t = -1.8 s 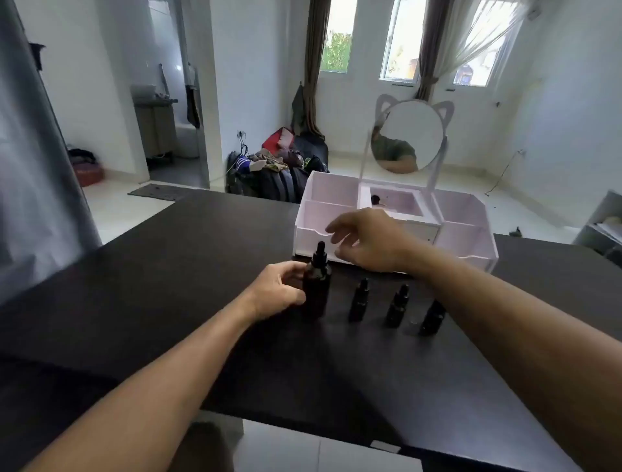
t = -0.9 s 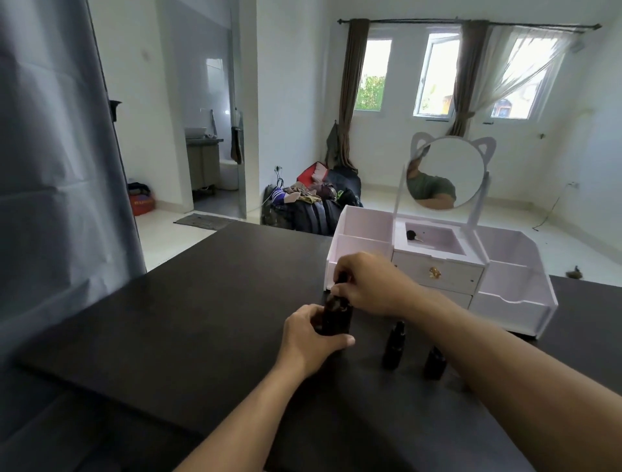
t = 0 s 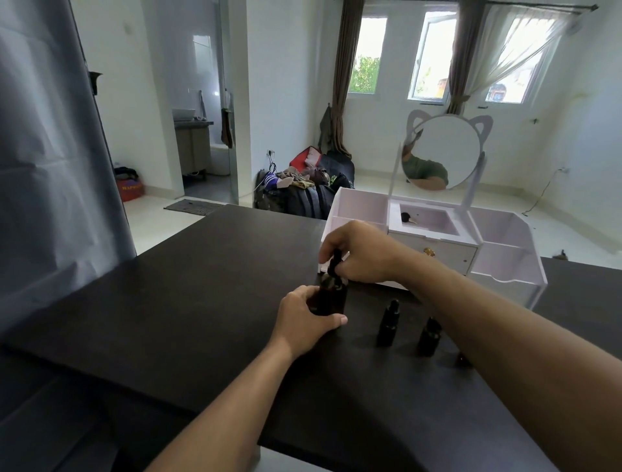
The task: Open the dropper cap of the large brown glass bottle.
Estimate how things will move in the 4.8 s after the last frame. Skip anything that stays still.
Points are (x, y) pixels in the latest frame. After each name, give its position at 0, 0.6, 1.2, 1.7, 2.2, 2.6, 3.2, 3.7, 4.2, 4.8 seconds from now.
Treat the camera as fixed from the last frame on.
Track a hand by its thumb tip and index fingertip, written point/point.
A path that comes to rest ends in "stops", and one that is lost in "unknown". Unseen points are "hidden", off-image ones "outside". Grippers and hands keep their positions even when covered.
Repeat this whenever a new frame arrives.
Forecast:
small dark glass bottle: (387, 331) (387, 331) (387, 331) (387, 331) (388, 332) (357, 334) (349, 335) stops
small black dropper cap: (393, 310) (393, 310) (393, 310) (393, 310) (393, 311) (360, 315) (355, 313) (352, 314) (353, 313) (380, 275)
left hand: (347, 317)/(327, 291) (347, 316)/(327, 289) (347, 317)/(329, 291) (340, 322)/(310, 288) (345, 331)/(335, 337) (363, 349)/(347, 324) (359, 344)/(343, 335) (359, 346)/(341, 332) (358, 345)/(341, 330) (359, 344)/(342, 326)
right hand: (341, 266)/(320, 262) (325, 264)/(324, 255) (347, 266)/(317, 252) (366, 285)/(357, 256) (389, 315)/(378, 302) (350, 318)/(358, 309) (342, 315)/(349, 312) (336, 314)/(350, 313) (336, 308)/(347, 310) (378, 269)/(374, 267)

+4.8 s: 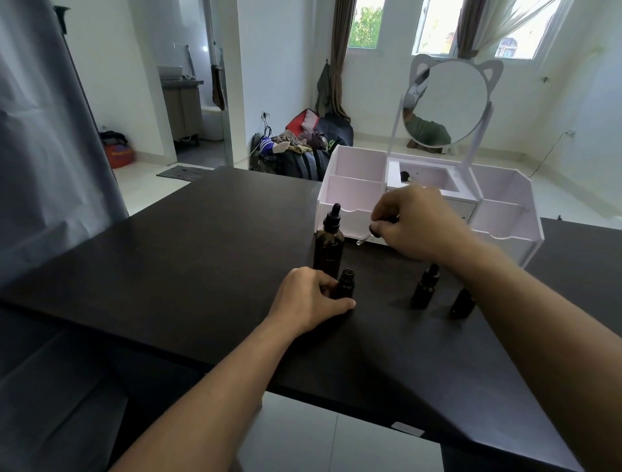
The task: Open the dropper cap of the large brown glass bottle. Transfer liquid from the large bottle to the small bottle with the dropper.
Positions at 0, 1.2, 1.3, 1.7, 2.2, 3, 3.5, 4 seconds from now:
large black dropper cap with glass pipette: (333, 219) (333, 219) (332, 220) (331, 222) (333, 211) (359, 197) (354, 223) (358, 218)
small black dropper cap: (377, 229) (358, 279) stops
right hand: (375, 223)/(371, 221) (351, 223)/(349, 221) (337, 211)/(338, 205) (329, 206)/(327, 204) (329, 196)/(327, 196) (355, 174)/(354, 178) (350, 201)/(349, 209) (354, 198)/(351, 203)

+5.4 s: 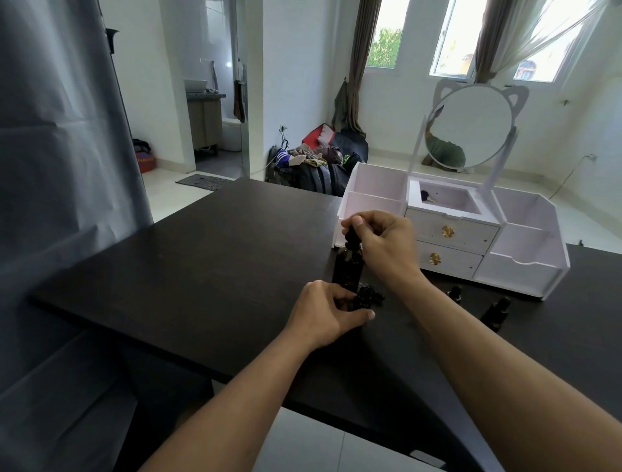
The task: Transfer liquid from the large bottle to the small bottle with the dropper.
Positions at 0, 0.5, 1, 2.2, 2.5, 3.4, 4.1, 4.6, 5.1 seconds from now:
large black dropper cap with glass pipette: (353, 237) (352, 239) (383, 179) (381, 239) (380, 239) (379, 172) (355, 232) (354, 237) (370, 199)
right hand: (354, 218)/(344, 220) (348, 220)/(344, 221) (378, 154)/(384, 160) (375, 216)/(380, 223) (374, 216)/(379, 225) (378, 146)/(380, 148) (353, 212)/(342, 215) (354, 218)/(345, 221) (372, 179)/(366, 180)

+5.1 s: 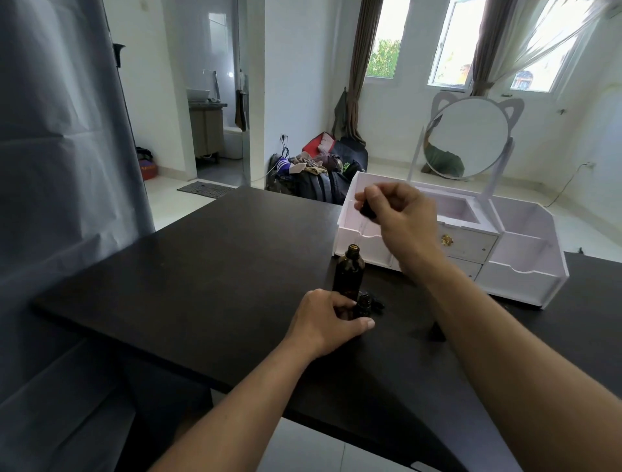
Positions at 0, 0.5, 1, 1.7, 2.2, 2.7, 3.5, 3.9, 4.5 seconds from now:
large black dropper cap with glass pipette: (368, 209) (387, 225) (376, 245) (386, 219) (367, 197) (355, 240) (353, 247) (355, 241) (390, 192)
right hand: (370, 190)/(364, 190) (382, 200)/(381, 205) (373, 223)/(370, 228) (385, 195)/(382, 199) (365, 177)/(361, 180) (354, 219)/(343, 224) (351, 226)/(344, 231) (355, 222)/(348, 226) (391, 167)/(388, 171)

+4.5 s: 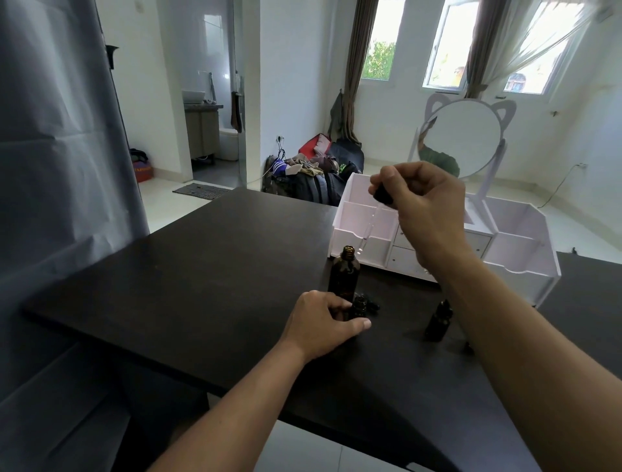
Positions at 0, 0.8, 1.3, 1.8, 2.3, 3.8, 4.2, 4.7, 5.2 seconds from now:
large black dropper cap with glass pipette: (384, 194) (374, 249) (378, 241) (375, 185) (355, 226) (362, 211) (379, 198) (376, 239) (377, 249)
right hand: (384, 169)/(382, 173) (370, 227)/(368, 234) (373, 218)/(371, 225) (377, 158)/(374, 163) (354, 206)/(347, 210) (361, 191)/(356, 195) (376, 171)/(376, 177) (370, 217)/(370, 221) (371, 226)/(374, 234)

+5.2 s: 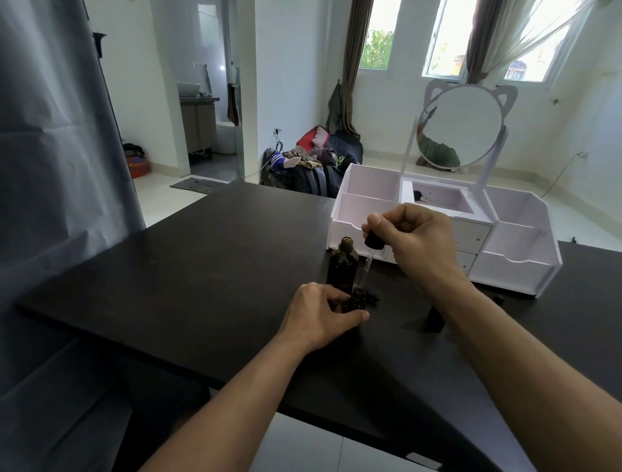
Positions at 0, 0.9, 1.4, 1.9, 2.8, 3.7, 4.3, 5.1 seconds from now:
large black dropper cap with glass pipette: (375, 239) (369, 182) (350, 224) (347, 240) (346, 242) (377, 192) (373, 238) (387, 197)
right hand: (369, 217)/(372, 224) (368, 156)/(368, 162) (349, 205)/(340, 209) (343, 221)/(339, 223) (338, 226)/(336, 225) (378, 165)/(369, 172) (370, 215)/(363, 222) (388, 172)/(377, 176)

